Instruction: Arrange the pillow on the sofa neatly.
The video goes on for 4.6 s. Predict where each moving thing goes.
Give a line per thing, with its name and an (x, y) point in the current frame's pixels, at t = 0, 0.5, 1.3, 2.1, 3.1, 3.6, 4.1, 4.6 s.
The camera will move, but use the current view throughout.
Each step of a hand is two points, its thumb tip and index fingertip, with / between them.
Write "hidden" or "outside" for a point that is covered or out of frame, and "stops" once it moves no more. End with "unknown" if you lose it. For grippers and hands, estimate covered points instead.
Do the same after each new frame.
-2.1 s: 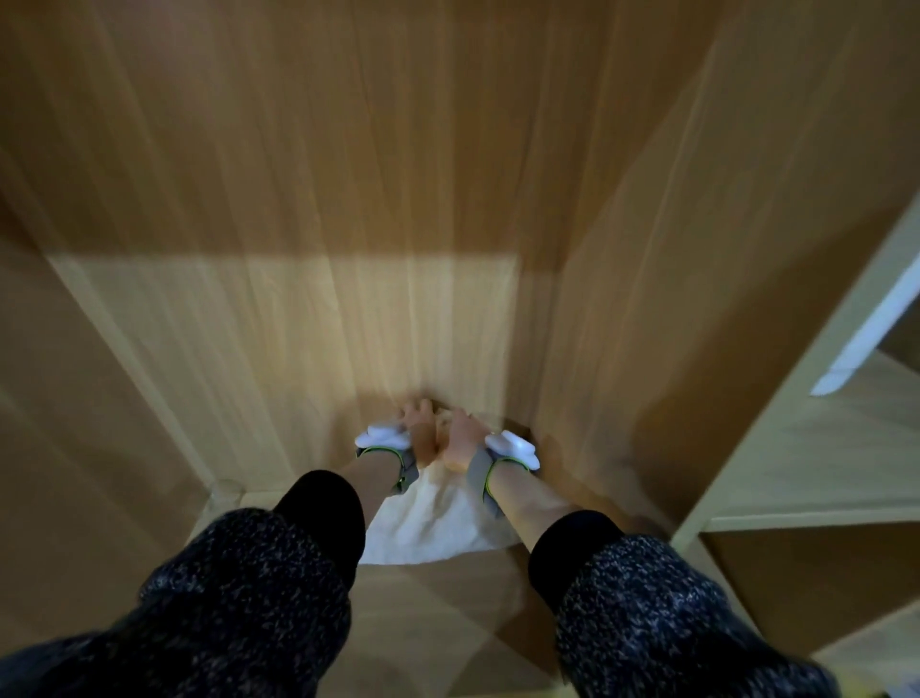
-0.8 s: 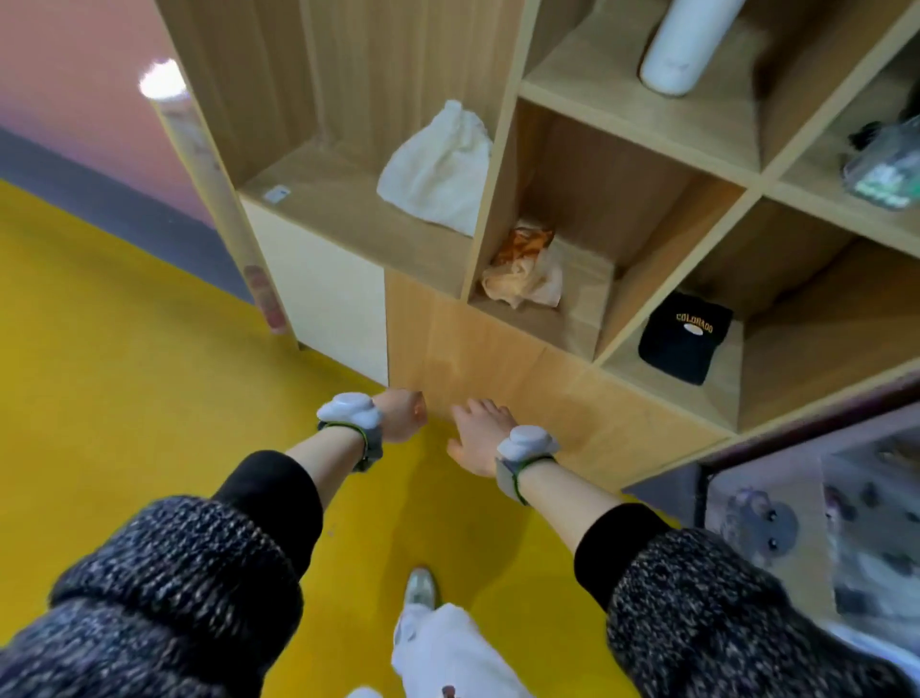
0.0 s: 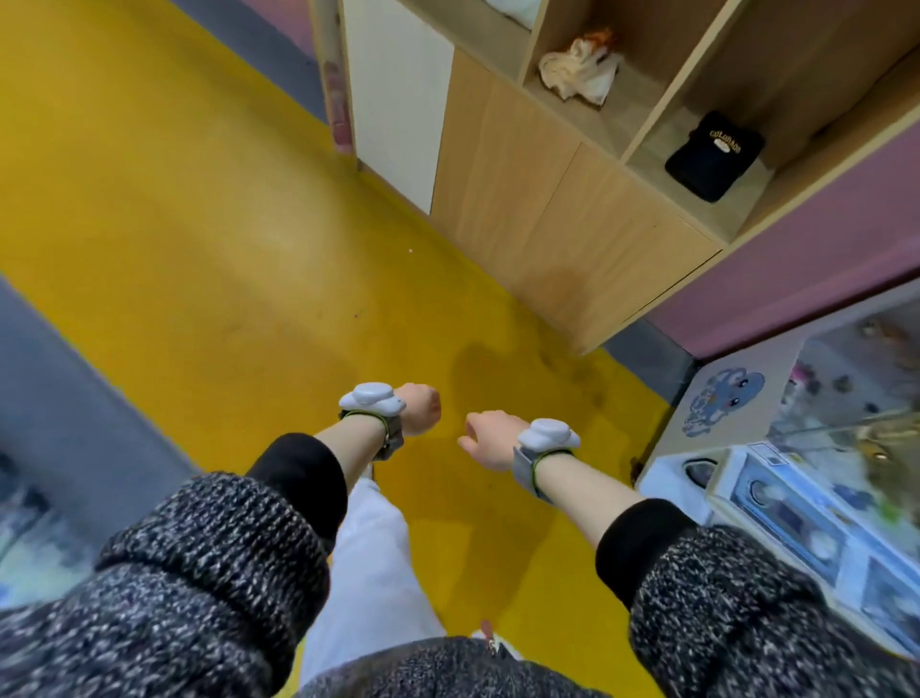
left hand: (433, 407)/(423, 420) (396, 632)/(396, 645) outside outside outside outside outside outside
right hand: (462, 435)/(476, 435) (453, 639)/(468, 627) outside outside outside outside outside outside

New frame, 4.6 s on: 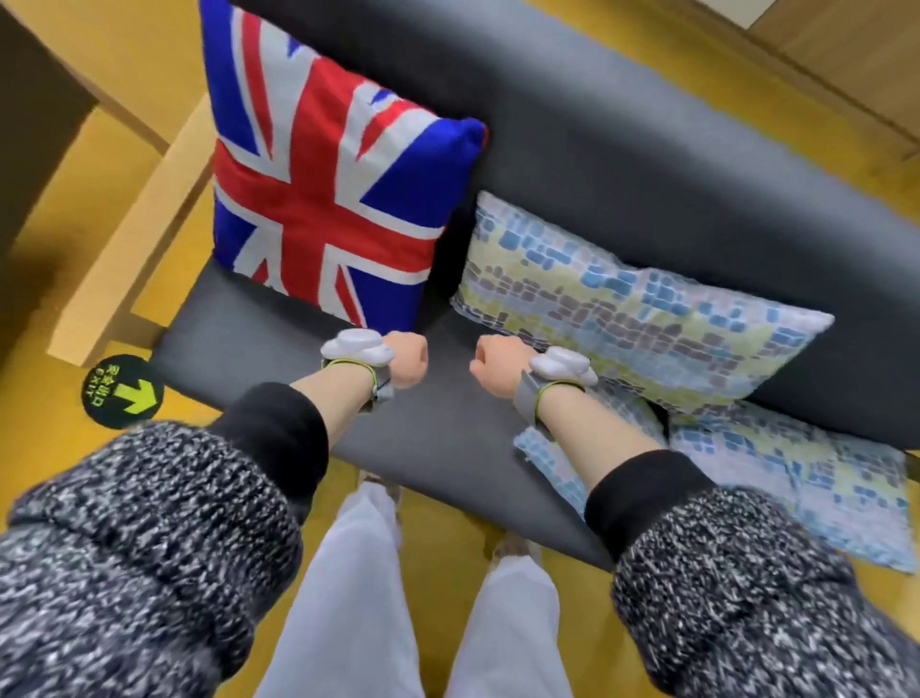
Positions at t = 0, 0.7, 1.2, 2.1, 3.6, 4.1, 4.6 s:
Union Jack pillow: (328, 187) (313, 176) (460, 304) (526, 383) (428, 342) (484, 330) (365, 285)
mosaic-patterned pillow: (625, 314) (625, 314) (625, 314) (617, 301) (376, 181) (385, 179) (385, 179)
left hand: (420, 358)/(421, 357) (362, 216)/(364, 204) (429, 232)/(442, 206) (510, 242)/(498, 246) (412, 234)/(410, 199) (481, 283)/(482, 269) (386, 226)/(395, 195)
right hand: (475, 359)/(482, 359) (393, 175)/(405, 164) (530, 298)/(528, 292) (598, 280)/(594, 283) (432, 260)/(454, 258) (600, 267)/(605, 249) (610, 365)/(607, 365)

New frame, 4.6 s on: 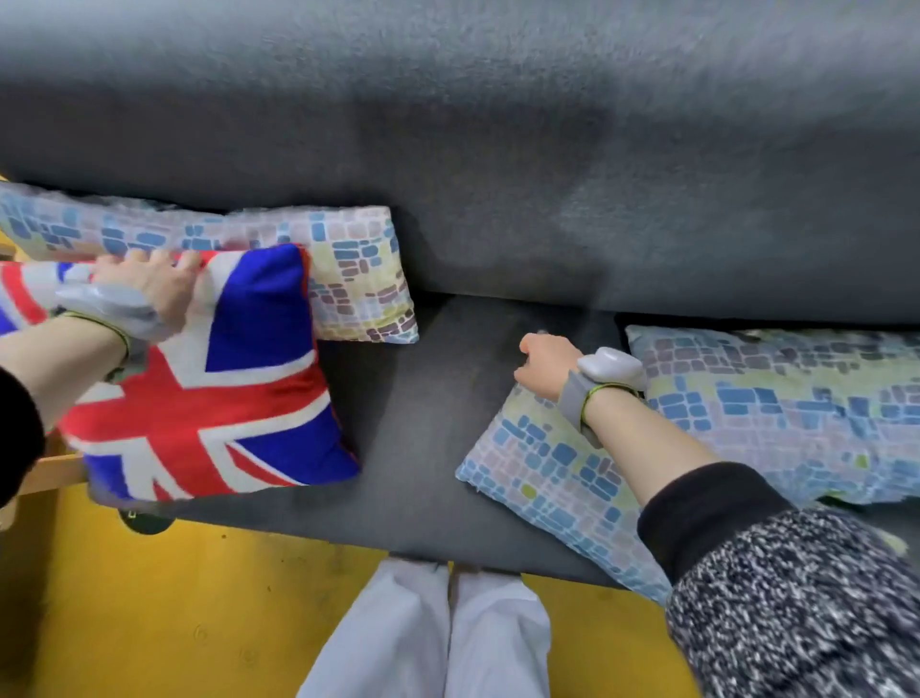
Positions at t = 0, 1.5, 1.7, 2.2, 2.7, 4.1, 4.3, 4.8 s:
Union Jack pillow: (187, 377) (186, 346) stops
mosaic-patterned pillow: (575, 475) (482, 368) (470, 343) (465, 343) (504, 353) (562, 332) (555, 337) (545, 350)
mosaic-patterned pillow: (791, 410) (791, 410) (791, 410) (791, 410) (804, 387) (891, 337) (881, 312) (881, 312)
left hand: (171, 308)/(176, 267) (389, 326)/(377, 319) (367, 331)/(362, 301) (530, 362)/(551, 308) (674, 435)/(673, 395) (687, 319)/(656, 294) (545, 352)/(534, 282) (427, 317)/(439, 295)
right hand: (520, 365)/(525, 363) (562, 344)/(547, 319) (544, 325)/(530, 291) (555, 317)/(566, 308) (794, 448)/(778, 357) (743, 285)/(744, 270) (680, 371)/(674, 312) (714, 334)/(707, 328)

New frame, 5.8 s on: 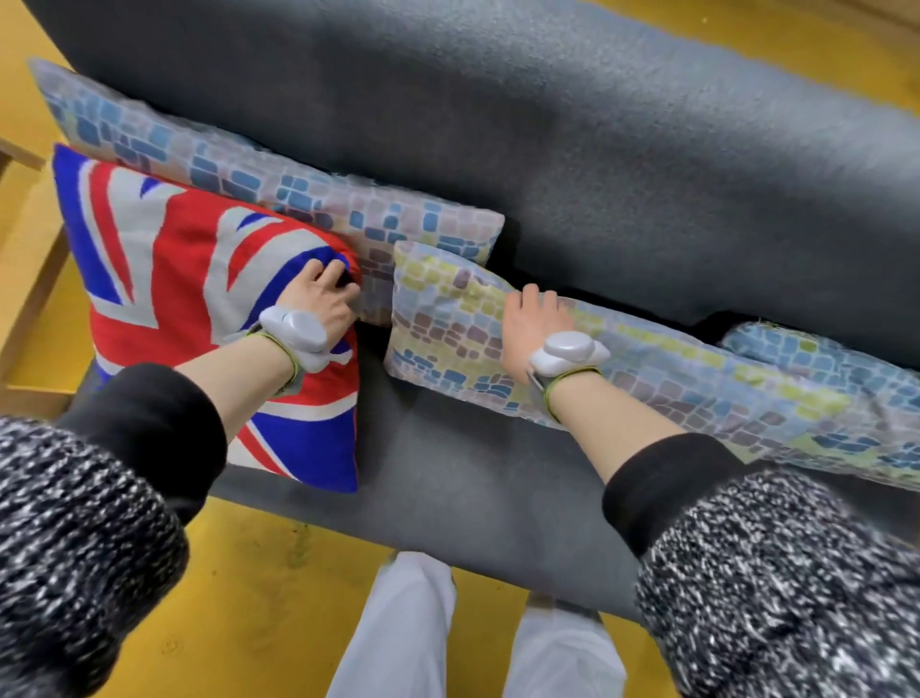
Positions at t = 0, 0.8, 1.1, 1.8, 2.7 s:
Union Jack pillow: (216, 309) (383, 312) (610, 246) (636, 221) (629, 214)
mosaic-patterned pillow: (589, 367) (603, 418) stops
left hand: (340, 325)/(345, 308) (425, 246)/(429, 213) outside outside outside
right hand: (512, 334)/(519, 304) (579, 364)/(574, 317) outside outside outside

